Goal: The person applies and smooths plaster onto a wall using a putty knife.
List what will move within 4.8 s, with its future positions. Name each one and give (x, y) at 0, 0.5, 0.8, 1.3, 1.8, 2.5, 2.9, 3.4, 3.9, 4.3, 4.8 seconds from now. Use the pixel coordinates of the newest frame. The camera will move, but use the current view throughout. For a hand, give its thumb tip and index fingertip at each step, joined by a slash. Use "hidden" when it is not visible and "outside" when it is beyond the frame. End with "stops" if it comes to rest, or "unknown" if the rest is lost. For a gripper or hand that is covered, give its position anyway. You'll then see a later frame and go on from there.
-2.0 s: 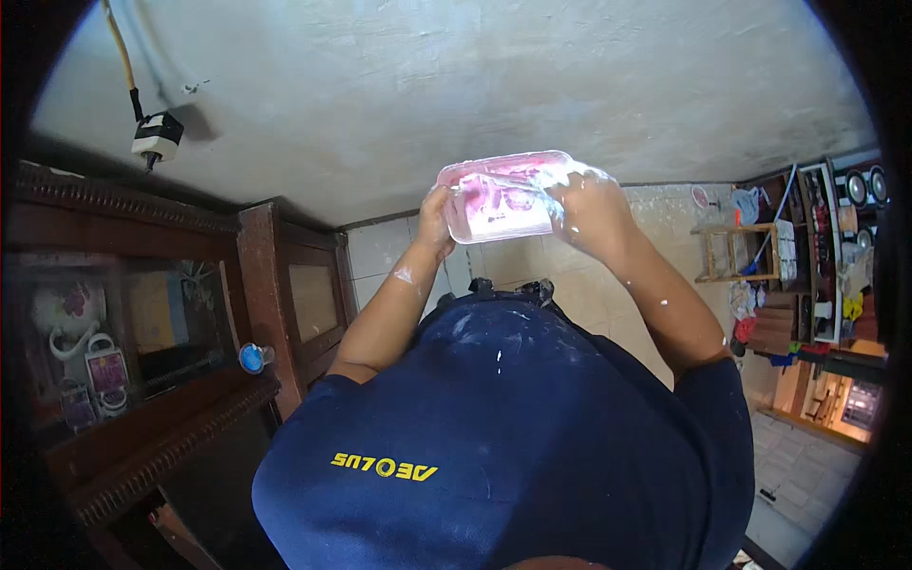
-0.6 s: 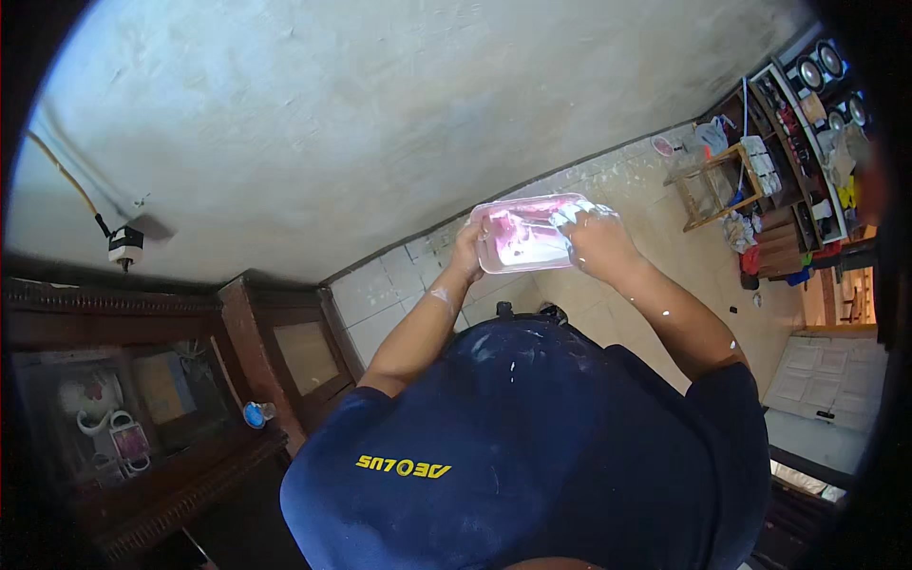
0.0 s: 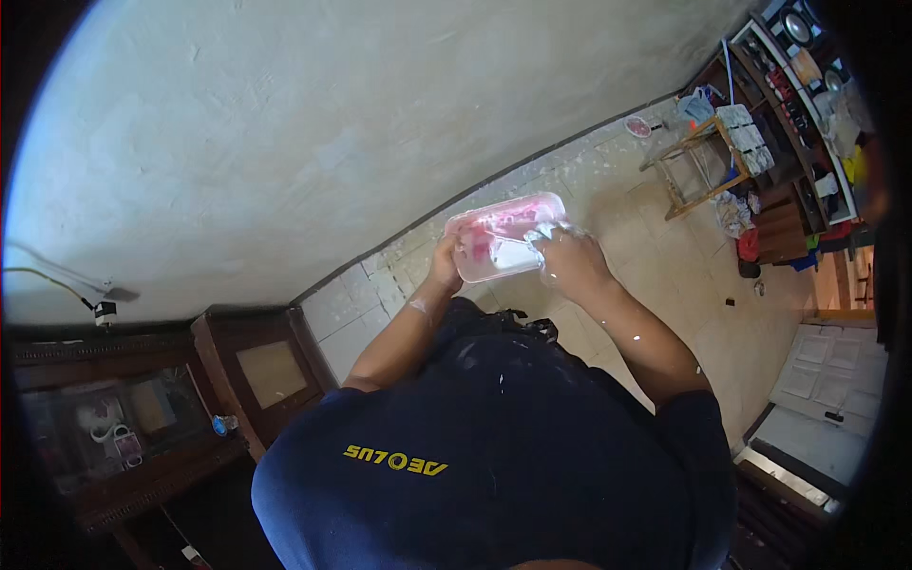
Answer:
pink plastic tray: (504, 237) (536, 155) (580, 139) (644, 118) (665, 111) (656, 133) (631, 129) (574, 129) (549, 134) (542, 150) (542, 182)
red putty knife: (519, 239) (546, 144) (597, 126) (662, 118) (683, 107) (668, 117) (650, 122) (589, 111) (571, 115) (572, 118) (594, 133)
left hand: (458, 239)/(475, 218) (496, 154)/(510, 140) (544, 131)/(552, 122) (619, 104)/(617, 101) (642, 102)/(639, 96) (634, 126)/(628, 118) (608, 128)/(601, 119) (541, 136)/(538, 122) (514, 144)/(515, 130) (509, 156)/(511, 141) (516, 198)/(516, 189)
right hand: (546, 252)/(537, 242) (573, 152)/(568, 149) (618, 136)/(611, 131) (678, 124)/(673, 124) (701, 109)/(688, 103) (689, 119)/(679, 119) (669, 120)/(657, 119) (614, 114)/(597, 108) (594, 119)/(579, 109) (594, 122)/(589, 116) (609, 143)/(600, 135)

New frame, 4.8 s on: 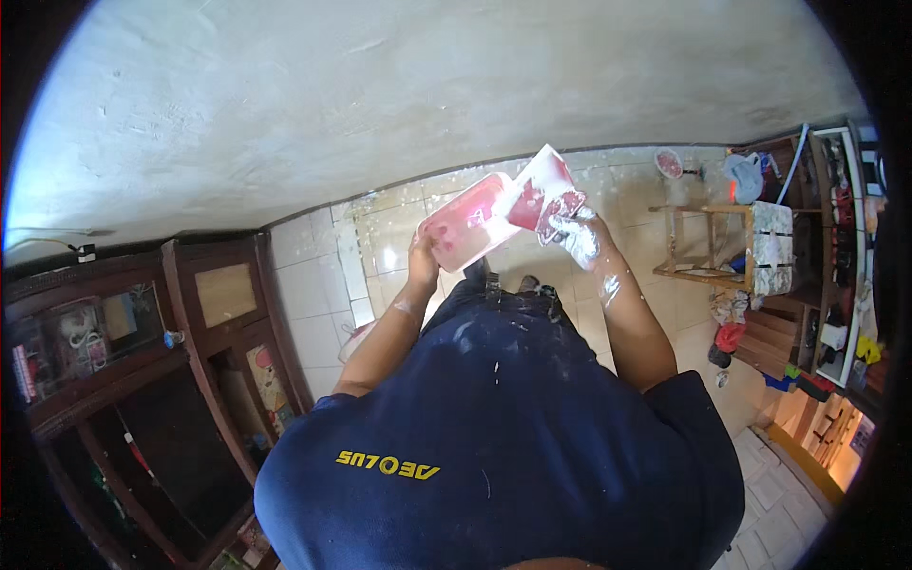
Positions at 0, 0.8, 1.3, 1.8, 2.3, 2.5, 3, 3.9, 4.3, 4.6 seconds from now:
pink plastic tray: (472, 222) (441, 227) (375, 263) (396, 252) (395, 255) (396, 251) (403, 249) (417, 252) (407, 254) (397, 247)
red putty knife: (544, 195) (524, 192) (459, 187) (461, 174) (456, 173) (451, 153) (460, 152) (464, 161) (452, 187) (443, 160)
left hand: (431, 234)/(441, 220) (410, 245)/(416, 235) (354, 276)/(361, 265) (375, 264)/(382, 256) (373, 263)/(379, 258) (375, 261)/(380, 256) (381, 259)/(385, 253) (397, 258)/(401, 251) (386, 261)/(391, 254) (379, 258)/(383, 251)
right hand: (557, 216)/(554, 200) (530, 207)/(529, 201) (463, 195)/(463, 194) (462, 173)/(462, 174) (457, 170)/(458, 171) (454, 148)/(454, 149) (460, 152)/(457, 156) (465, 158)/(462, 163) (454, 182)/(454, 184) (447, 164)/(447, 164)

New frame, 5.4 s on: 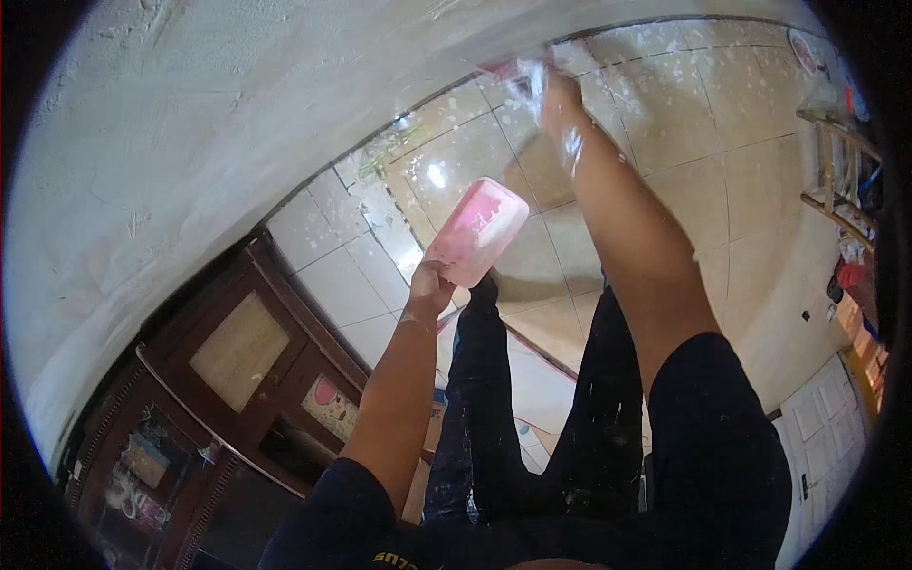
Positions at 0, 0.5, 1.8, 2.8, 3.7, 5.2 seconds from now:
pink plastic tray: (476, 232) (464, 230) (533, 257) (424, 255) (428, 262) (450, 266)
red putty knife: (514, 70) (525, 51) (529, 257) (474, 99) (457, 112) (467, 111)
left hand: (445, 264)/(450, 240) (435, 261)/(441, 238) (484, 260)/(489, 229) (401, 289)/(407, 272) (408, 296)/(412, 277) (427, 298)/(431, 287)
right hand: (523, 58)/(522, 58) (536, 44)/(532, 44) (556, 256)/(544, 242) (484, 101)/(488, 95) (469, 110)/(475, 95) (479, 123)/(485, 108)

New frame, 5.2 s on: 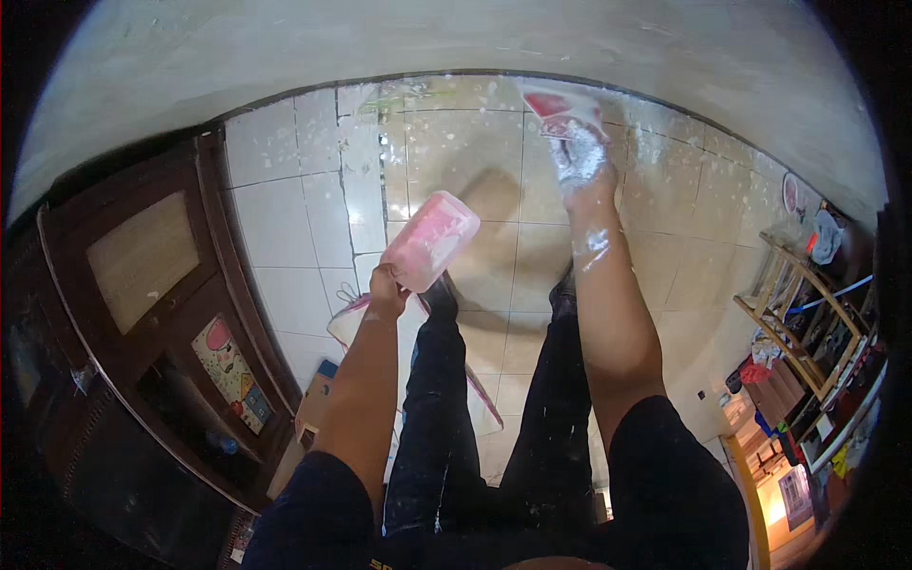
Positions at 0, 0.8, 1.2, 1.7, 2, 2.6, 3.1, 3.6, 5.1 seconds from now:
pink plastic tray: (430, 241) (412, 234) (406, 237) (412, 236) (418, 239) (440, 236) (437, 242) (441, 261) (458, 262)
red putty knife: (563, 108) (502, 36) (502, 97) (540, 115) (571, 82) (561, 116) (566, 95) (602, 39) (552, 42)
left hand: (394, 265)/(400, 255) (378, 263)/(384, 250) (373, 263)/(379, 248) (376, 262)/(382, 248) (386, 262)/(392, 252) (402, 259)/(408, 245) (398, 263)/(403, 254) (399, 277)/(394, 253) (418, 269)/(422, 255)
right hand: (572, 125)/(577, 115) (531, 49)/(527, 39) (521, 89)/(509, 82) (549, 111)/(543, 99) (599, 103)/(596, 81) (575, 136)/(574, 122) (581, 129)/(586, 111) (642, 83)/(637, 58) (558, 46)/(572, 26)

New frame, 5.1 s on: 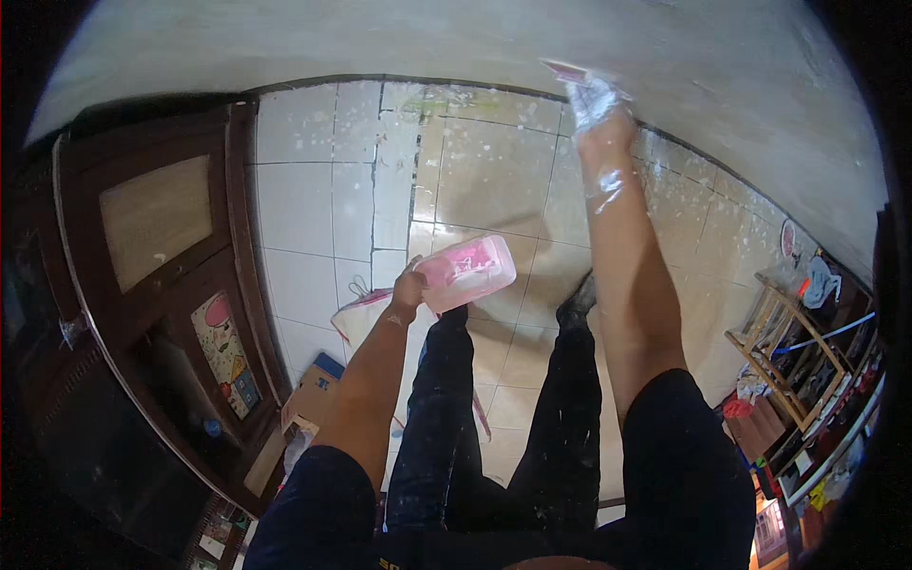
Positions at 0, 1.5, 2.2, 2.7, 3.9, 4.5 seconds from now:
pink plastic tray: (465, 272) (443, 189) (449, 248) (466, 176) (365, 176) (537, 252)
red putty knife: (581, 77) (541, 368) (699, 96) (546, 308) (580, 204) (706, 330)
left hand: (426, 276)/(429, 263) (412, 234)/(426, 212) (420, 282)/(424, 263) (434, 213)/(438, 193) (352, 226)/(353, 208) (476, 298)/(482, 267)
right hand: (586, 81)/(600, 65) (565, 382)/(557, 366) (711, 108)/(699, 102) (562, 335)/(556, 315) (588, 227)/(585, 223) (701, 385)/(708, 360)

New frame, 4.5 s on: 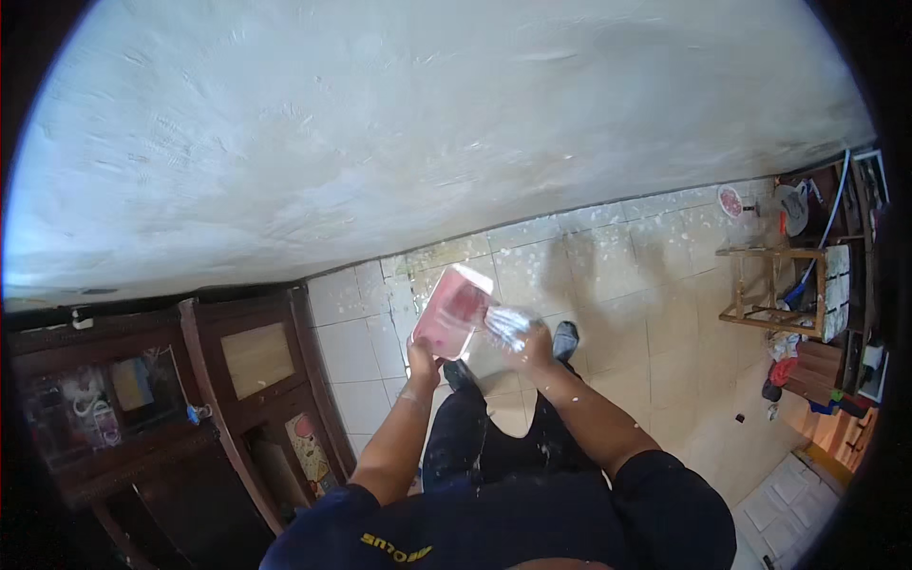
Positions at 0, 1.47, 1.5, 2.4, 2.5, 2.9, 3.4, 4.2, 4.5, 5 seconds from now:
pink plastic tray: (450, 312) (799, 373) (805, 370) (848, 299) (849, 297) (848, 291) (848, 285) (837, 312) (829, 333) (806, 304)
red putty knife: (473, 306) (817, 410) (822, 406) (855, 326) (859, 319) (864, 298) (869, 291) (861, 306) (845, 333) (827, 313)
left hand: (425, 337)/(430, 326) (787, 390)/(781, 377) (795, 383)/(789, 371) (849, 284)/(841, 283) (850, 281)/(844, 280) (849, 285)/(844, 277) (847, 294)/(842, 284) (832, 323)/(828, 309) (821, 349)/(817, 329) (793, 325)/(786, 303)
right hand: (497, 331)/(491, 318) (821, 418)/(819, 409) (826, 415)/(824, 406) (860, 337)/(857, 330) (862, 332)/(860, 325) (869, 300)/(866, 294) (874, 290)/(870, 291) (867, 309)/(866, 298) (855, 326)/(850, 319) (837, 298)/(829, 295)

